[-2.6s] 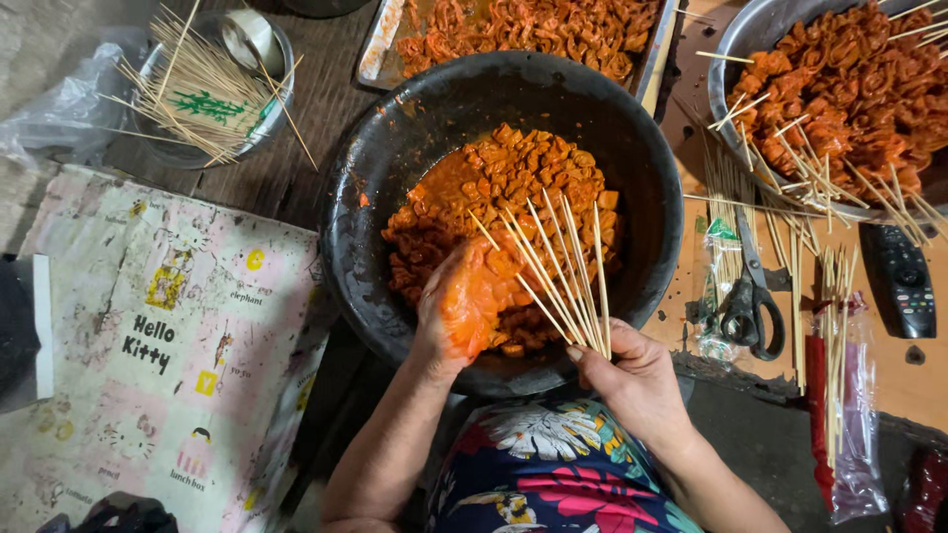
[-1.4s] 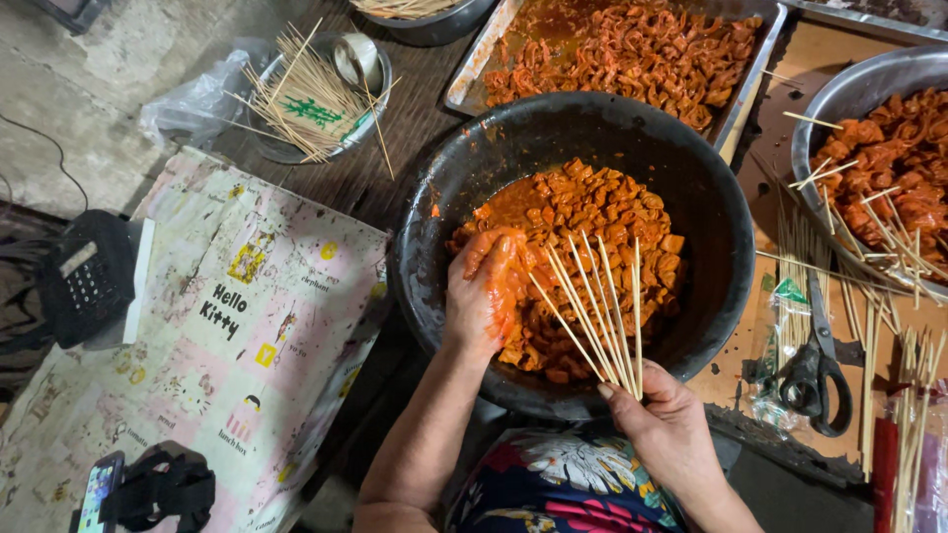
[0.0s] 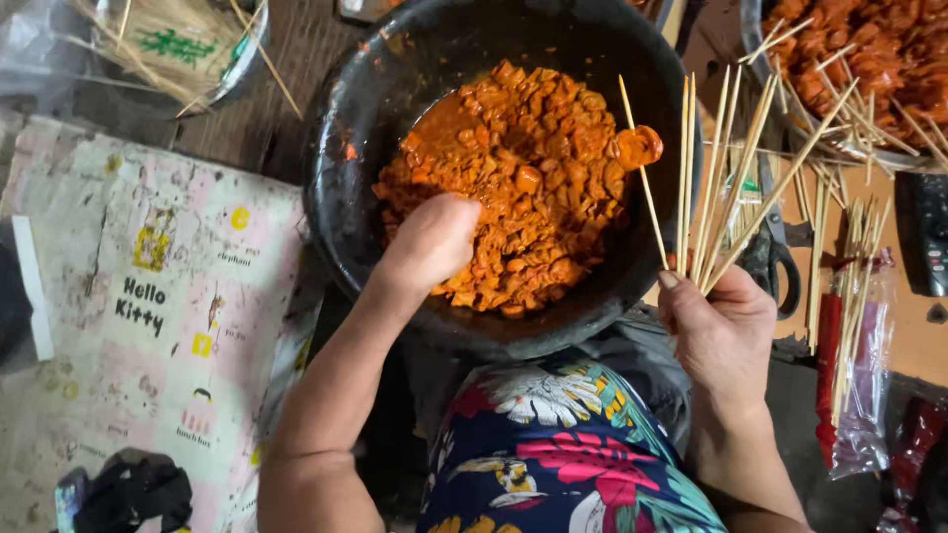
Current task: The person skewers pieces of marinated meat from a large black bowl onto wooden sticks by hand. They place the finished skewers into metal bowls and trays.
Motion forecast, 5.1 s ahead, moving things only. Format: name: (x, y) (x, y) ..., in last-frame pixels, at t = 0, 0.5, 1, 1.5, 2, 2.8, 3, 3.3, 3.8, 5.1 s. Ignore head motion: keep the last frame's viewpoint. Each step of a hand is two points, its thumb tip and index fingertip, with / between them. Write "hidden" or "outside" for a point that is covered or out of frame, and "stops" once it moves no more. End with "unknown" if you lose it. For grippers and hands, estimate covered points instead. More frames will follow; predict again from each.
bunch of wooden skewers: (718, 192) (715, 194) (628, 206) (584, 222) (548, 232) (744, 196) (665, 192) (603, 223) (591, 214) (658, 204)
wooden skewer for marinated meat: (643, 170) (639, 175) (572, 203) (537, 233) (508, 243) (675, 183) (601, 195) (553, 226) (544, 226) (601, 208)
left hand: (461, 228)/(470, 219) (509, 187)/(521, 180) (508, 111)/(515, 98) (477, 148)/(481, 122) (485, 229)/(493, 201) (516, 187)/(522, 180) (494, 146)/(499, 133) (475, 117)/(477, 94) (480, 192)/(488, 146) (530, 153)/(537, 128)
right hand: (669, 275)/(671, 265) (668, 281)/(666, 274) (624, 291)/(620, 280) (590, 309)/(578, 297) (573, 322)/(563, 309) (694, 278)/(692, 275) (649, 289)/(643, 274) (608, 305)/(601, 290) (588, 300)/(581, 288) (644, 289)/(639, 283)

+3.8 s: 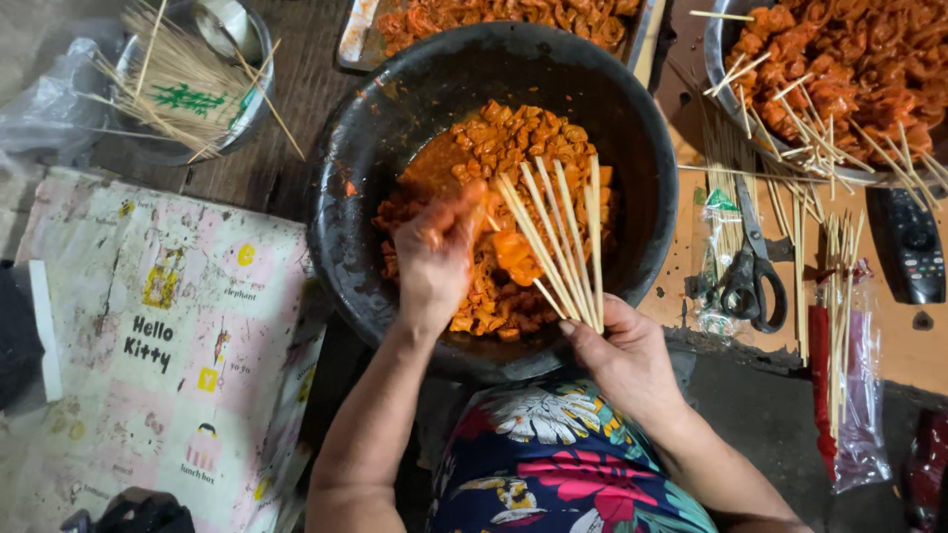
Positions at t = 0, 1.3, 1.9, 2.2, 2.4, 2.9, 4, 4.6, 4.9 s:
bunch of wooden skewers: (563, 249) (621, 235) (594, 252) (584, 251) (562, 254) (541, 280) (709, 234) (679, 240) (612, 253)
wooden skewer for marinated meat: (521, 264) (571, 243) (546, 264) (536, 261) (518, 265) (500, 287) (632, 219) (604, 233) (548, 255)
left hand: (458, 237)/(462, 198) (503, 200)/(507, 178) (456, 175)/(455, 160) (464, 172)/(467, 155) (463, 188)/(469, 175) (436, 241)/(440, 216) (505, 209)/(509, 211) (493, 198)/(502, 185) (491, 180)/(489, 172)
right hand: (569, 328)/(561, 317) (619, 313)/(613, 308) (602, 328)/(596, 324) (588, 324)/(581, 317) (568, 333)/(560, 320) (574, 355)/(564, 349) (671, 313)/(663, 309) (655, 322)/(647, 320) (615, 333)/(607, 332)

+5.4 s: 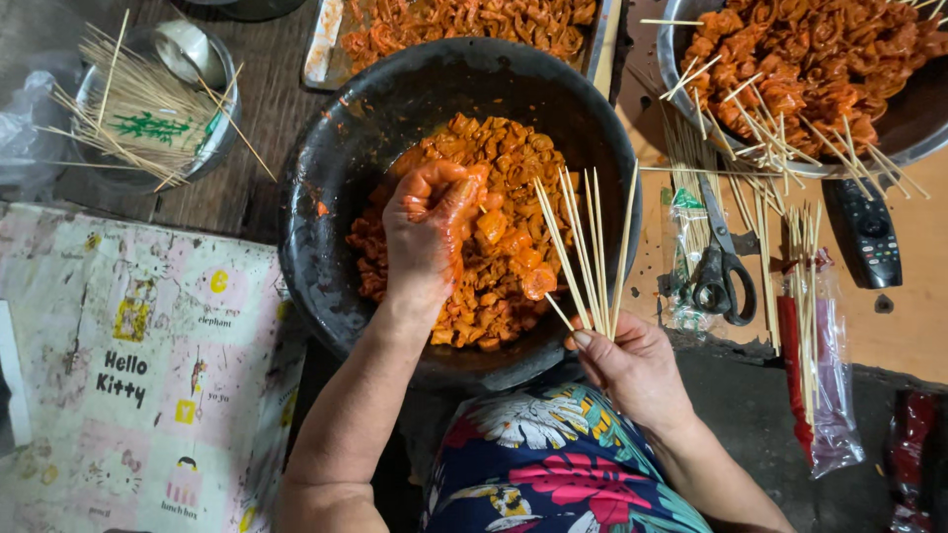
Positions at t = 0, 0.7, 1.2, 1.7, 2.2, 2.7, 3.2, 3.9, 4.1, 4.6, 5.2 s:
bunch of wooden skewers: (588, 252) (555, 249) (584, 250) (653, 224) outside (811, 75) (908, 130) (686, 238) (616, 263) (552, 271) (545, 264)
wooden skewer for marinated meat: (521, 262) (496, 266) (519, 234) (575, 203) (906, 42) hidden hidden hidden hidden hidden hidden
left hand: (469, 181)/(462, 174) (453, 222)/(463, 203) (423, 232)/(426, 204) (412, 279)/(403, 251) (418, 289)/(409, 262) (427, 294)/(418, 268) (423, 220)/(423, 196) (421, 192)/(425, 184) (419, 203)/(422, 192) (426, 198)/(430, 188) (425, 200)/(431, 192)
right hand: (583, 337)/(576, 328) (557, 336)/(551, 332) (588, 321)/(584, 308) (648, 297)/(636, 296) (925, 142)/(916, 143) (846, 167)/(833, 155) (872, 211)/(870, 207) (672, 314)/(652, 301) (627, 338)/(612, 336) (560, 347)/(553, 341) (551, 334)/(549, 337)

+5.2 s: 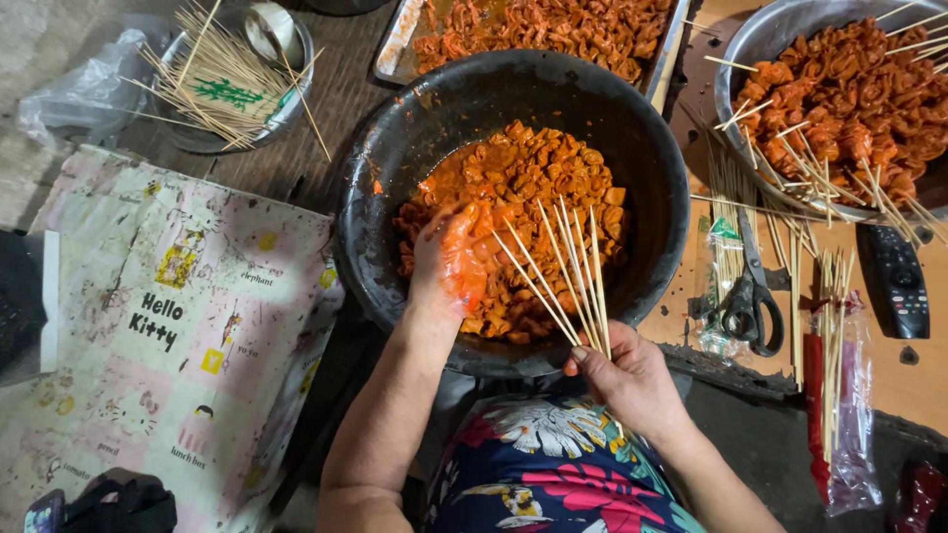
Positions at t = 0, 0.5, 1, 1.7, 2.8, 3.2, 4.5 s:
bunch of wooden skewers: (581, 281) (575, 286) (581, 289) (671, 278) (638, 272) (598, 275) (724, 275)
wooden skewer for marinated meat: (535, 289) (534, 309) (537, 319) (618, 277) (587, 279) (552, 289) (663, 269)
left hand: (470, 208)/(475, 200) (469, 232)/(469, 218) (499, 276)/(506, 257) (455, 197)/(462, 191) (452, 213)/(461, 209) (473, 192)/(480, 179) (550, 243)/(562, 236)
right hand: (580, 351)/(577, 354) (577, 357)/(574, 357) (581, 361)/(579, 366) (654, 345)/(647, 359) (623, 342)/(618, 359) (596, 352)/(593, 366) (695, 351)/(689, 350)

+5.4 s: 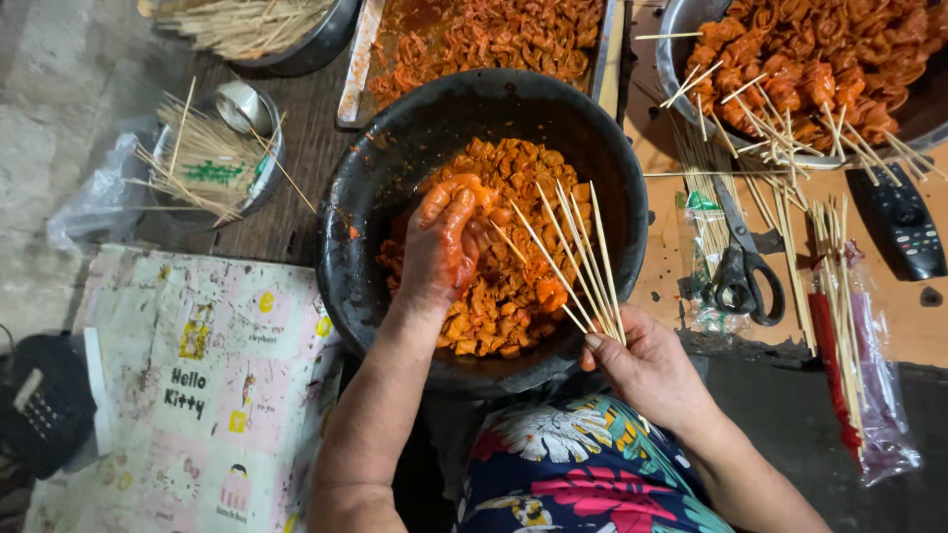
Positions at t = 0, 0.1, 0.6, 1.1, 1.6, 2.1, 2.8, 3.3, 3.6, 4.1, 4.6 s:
bunch of wooden skewers: (587, 264) (586, 262) (584, 262) (589, 252) (731, 219) (646, 254) (598, 260) (579, 264) (580, 259) (577, 266) (553, 272)
wooden skewer for marinated meat: (541, 280) (541, 277) (543, 287) (542, 265) (661, 217) (591, 261) (550, 273) (539, 282) (532, 279) (526, 282) (505, 289)
left hand: (467, 196)/(473, 181) (471, 200)/(479, 186) (490, 223)/(496, 212) (445, 212)/(459, 191) (528, 253)/(538, 241) (509, 224)/(516, 210) (482, 202)/(479, 190) (493, 239)/(493, 226) (483, 230)/(485, 215) (474, 231)/(475, 218) (449, 238)/(459, 233)
right hand: (590, 337)/(590, 353) (589, 336)/(589, 351) (590, 336)/(589, 349) (595, 324)/(593, 335) (698, 299)/(691, 293) (642, 329)/(635, 338) (607, 330)/(599, 339) (600, 329)/(599, 348) (590, 329)/(589, 347) (588, 336)/(576, 338) (571, 341)/(562, 344)

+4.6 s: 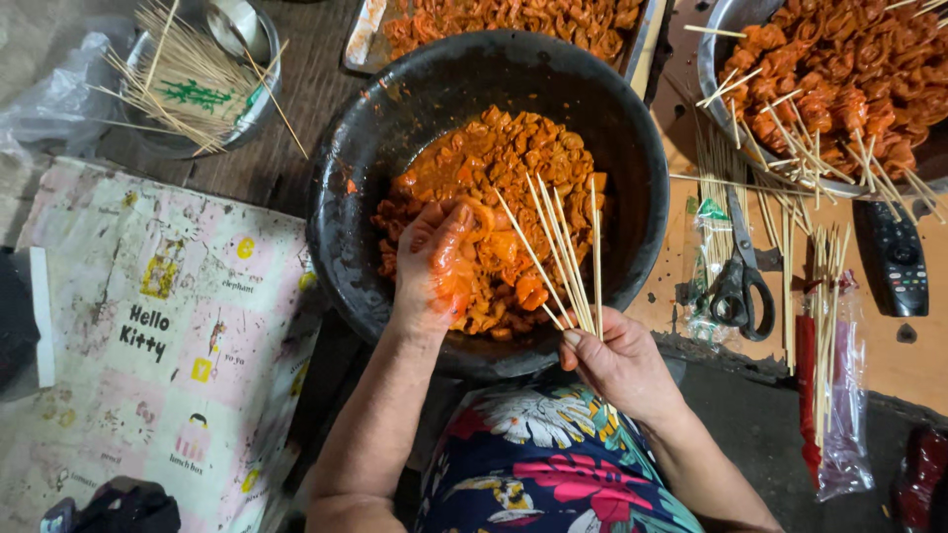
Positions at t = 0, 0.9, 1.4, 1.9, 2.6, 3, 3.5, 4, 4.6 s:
bunch of wooden skewers: (564, 259) (563, 236) (574, 243) outside outside (822, 179) (737, 232) (736, 237) (612, 251)
wooden skewer for marinated meat: (514, 272) (506, 240) (498, 236) (867, 82) hidden hidden hidden hidden hidden
wooden skewer for marinated meat: hidden hidden hidden hidden hidden hidden hidden (673, 220) (564, 250)
left hand: (463, 211)/(474, 206) (487, 222)/(482, 195) (498, 251)/(494, 215) (460, 271)/(450, 238) (472, 239)/(470, 213) (460, 157)/(464, 153) (472, 144)/(475, 137) (504, 237)/(516, 227) (490, 169)/(498, 152)
right hand: (574, 333)/(564, 335) (560, 320)/(556, 329) (567, 330)/(560, 315) (865, 234)/(860, 234) (896, 150)/(887, 138) (778, 264)/(772, 250) (721, 301)/(707, 296) (694, 301)/(689, 296) (618, 321)/(607, 314)

